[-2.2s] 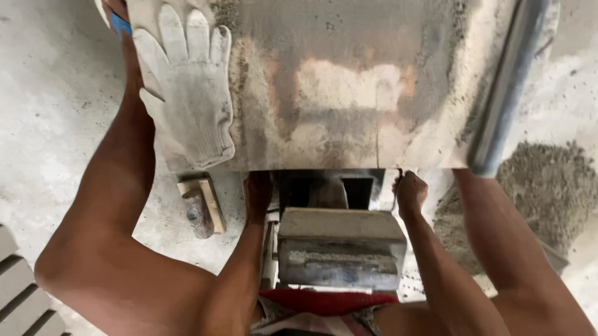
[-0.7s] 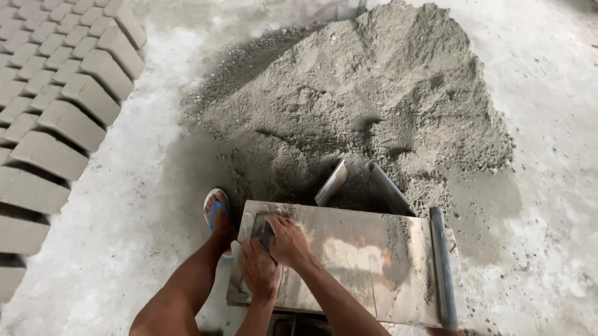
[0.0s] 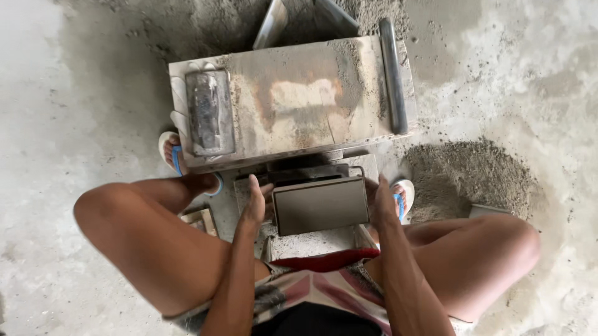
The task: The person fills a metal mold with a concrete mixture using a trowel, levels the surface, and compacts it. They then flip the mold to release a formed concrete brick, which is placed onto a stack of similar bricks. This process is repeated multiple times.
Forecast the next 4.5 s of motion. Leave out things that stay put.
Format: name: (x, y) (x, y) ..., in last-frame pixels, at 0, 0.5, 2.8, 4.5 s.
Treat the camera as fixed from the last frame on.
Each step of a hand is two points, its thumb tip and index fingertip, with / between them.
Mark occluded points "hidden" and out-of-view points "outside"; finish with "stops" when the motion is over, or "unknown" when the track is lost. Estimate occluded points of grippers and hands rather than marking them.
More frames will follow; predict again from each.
formed concrete brick: (320, 205) (307, 153) outside hidden
left hand: (256, 174)/(278, 185) (215, 122)/(256, 136) outside outside
right hand: (381, 174)/(357, 178) (356, 110)/(335, 122) outside outside

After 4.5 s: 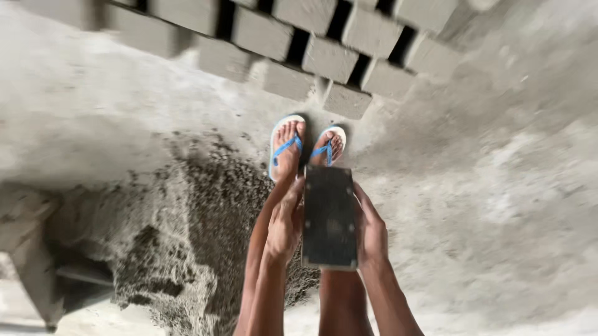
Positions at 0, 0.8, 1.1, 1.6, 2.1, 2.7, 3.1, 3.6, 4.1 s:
black riveted base plate: (329, 217) hidden hidden outside outside outside (15, 313) outside outside
left hand: (294, 193)/(301, 175) outside outside outside outside outside (4, 314)/(15, 302) outside outside

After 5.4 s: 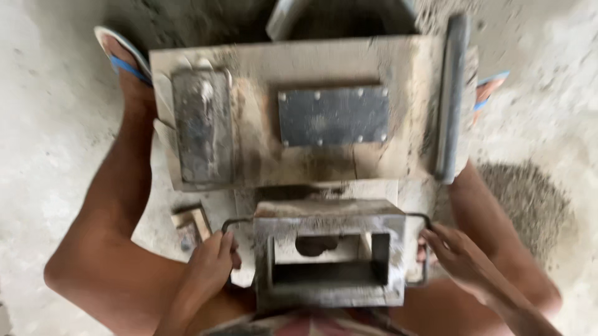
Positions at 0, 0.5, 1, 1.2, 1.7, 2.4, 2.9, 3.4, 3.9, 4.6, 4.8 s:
rectangular metal mold with handles: (329, 257) (339, 122) stops
metal scraper blade: (285, 19) (285, 19) (292, 12) (300, 15) outside (281, 12) outside outside (351, 33) (248, 11) (237, 11)
metal scraper blade: (404, 13) (404, 13) (383, 1) (371, 2) outside (371, 26) outside outside (413, 93) (302, 20) (302, 8)
left hand: (232, 230)/(238, 251) (217, 95)/(234, 110) outside/(261, 7) (300, 9)/(288, 10) outside (279, 22)/(272, 16) outside (293, 1)/outside (315, 52)/(314, 49) (254, 56)/(238, 46) (251, 64)/(231, 50)
right hand: (424, 230)/(418, 245) (458, 96)/(439, 102) outside outside outside (365, 17)/(362, 35) outside/(391, 1) (465, 7)/outside (464, 108)/(429, 95) (325, 6)/(327, 6) (326, 4)/(337, 13)

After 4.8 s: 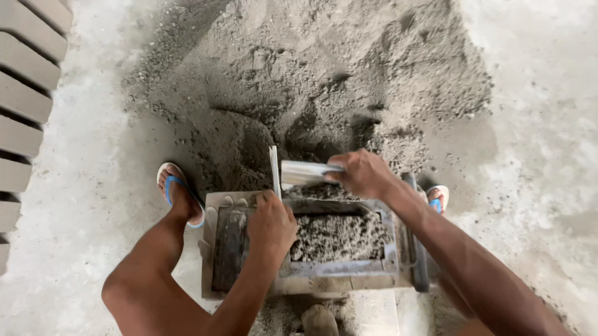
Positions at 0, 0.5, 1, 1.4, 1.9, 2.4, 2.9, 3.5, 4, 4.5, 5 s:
rectangular metal mold with handles: (335, 239) (335, 239) (335, 239) (335, 239) (335, 239) (335, 239) (335, 239) (339, 233) (333, 225) stops
wooden tamper block: hidden hidden hidden hidden hidden hidden hidden hidden outside outside (168, 249)
metal scraper blade: (275, 177) (300, 210) (352, 222) (309, 191) (308, 195) (246, 226) (315, 122) (312, 155) stops
metal scraper blade: (311, 174) (378, 207) (339, 257) (345, 212) (377, 275) (444, 260) (362, 127) (363, 150) stops
left hand: (282, 207)/(269, 197) (306, 251)/(294, 229) (326, 225)/(337, 213) (296, 222)/(293, 203) (298, 229)/(295, 208) (242, 252)/(237, 235) (304, 143)/(302, 133) (271, 200)/(271, 204) (150, 253)/(146, 250) outside/(184, 335) (217, 234)/(204, 209)
right hand: (326, 180)/(331, 181) (396, 241)/(379, 224) (367, 257)/(364, 261) (380, 222)/(370, 209) (399, 276)/(386, 258) (450, 269)/(451, 287) (371, 136)/(373, 115) (403, 212)/(404, 203) (171, 209)/(181, 207) (126, 331)/(136, 334) (398, 185)/(397, 185)

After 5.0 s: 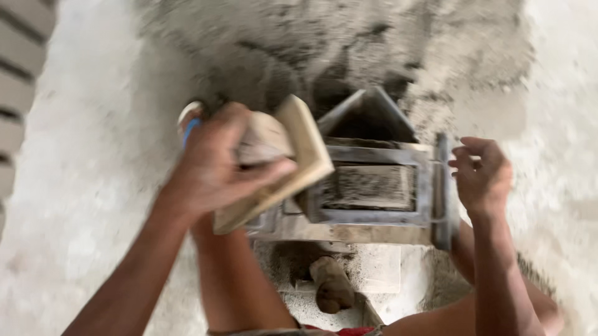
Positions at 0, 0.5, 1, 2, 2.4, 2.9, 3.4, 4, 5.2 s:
wooden tamper block: (273, 163) (441, 177) (432, 183) (396, 192) (389, 193) (393, 195) (391, 193) (384, 192) (386, 183)
steel pipe: (443, 191) (440, 192) (566, 170) (497, 211) (412, 237) (400, 274) (474, 268) (408, 242) (426, 183)
left hand: (280, 170)/(265, 143) (428, 203)/(410, 167) (419, 202)/(412, 167) (349, 209)/(351, 159) (345, 214)/(349, 164) (343, 210)/(346, 159) (341, 212)/(347, 163) (340, 211)/(345, 163) (363, 199)/(364, 159)
right hand: (456, 149)/(453, 150) (435, 179)/(450, 176) (579, 139)/(549, 142) (445, 208)/(423, 228) (410, 220)/(407, 241) (398, 240)/(389, 265) (492, 249)/(460, 257) (397, 211)/(394, 225) (401, 195)/(398, 160)

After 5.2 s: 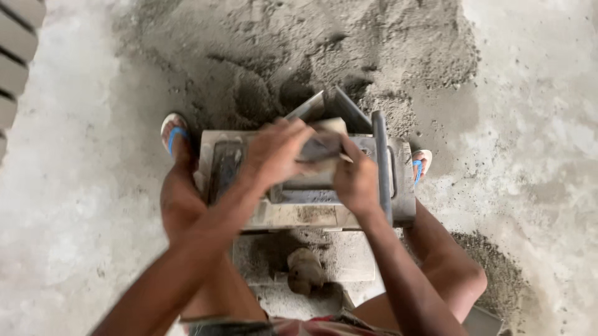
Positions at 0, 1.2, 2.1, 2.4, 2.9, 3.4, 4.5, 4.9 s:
wooden tamper block: (316, 147) (211, 246) stops
wide gray metal scraper: (482, 322) hidden (475, 306) outside (414, 317) (578, 302) (311, 161) (383, 165)
left hand: (309, 171)/(307, 136) (276, 157)/(263, 136) (511, 299)/(508, 296) (504, 331)/(493, 322) (526, 321)/(505, 308) (559, 237)/(549, 219) (273, 147)/(276, 125) (307, 156)/(306, 134)
right hand: (335, 161)/(330, 132) (339, 151)/(349, 132) (473, 323)/(475, 328) outside (415, 319)/(409, 321) (541, 304)/(545, 317) (309, 168)/(336, 142) (385, 164)/(414, 147)

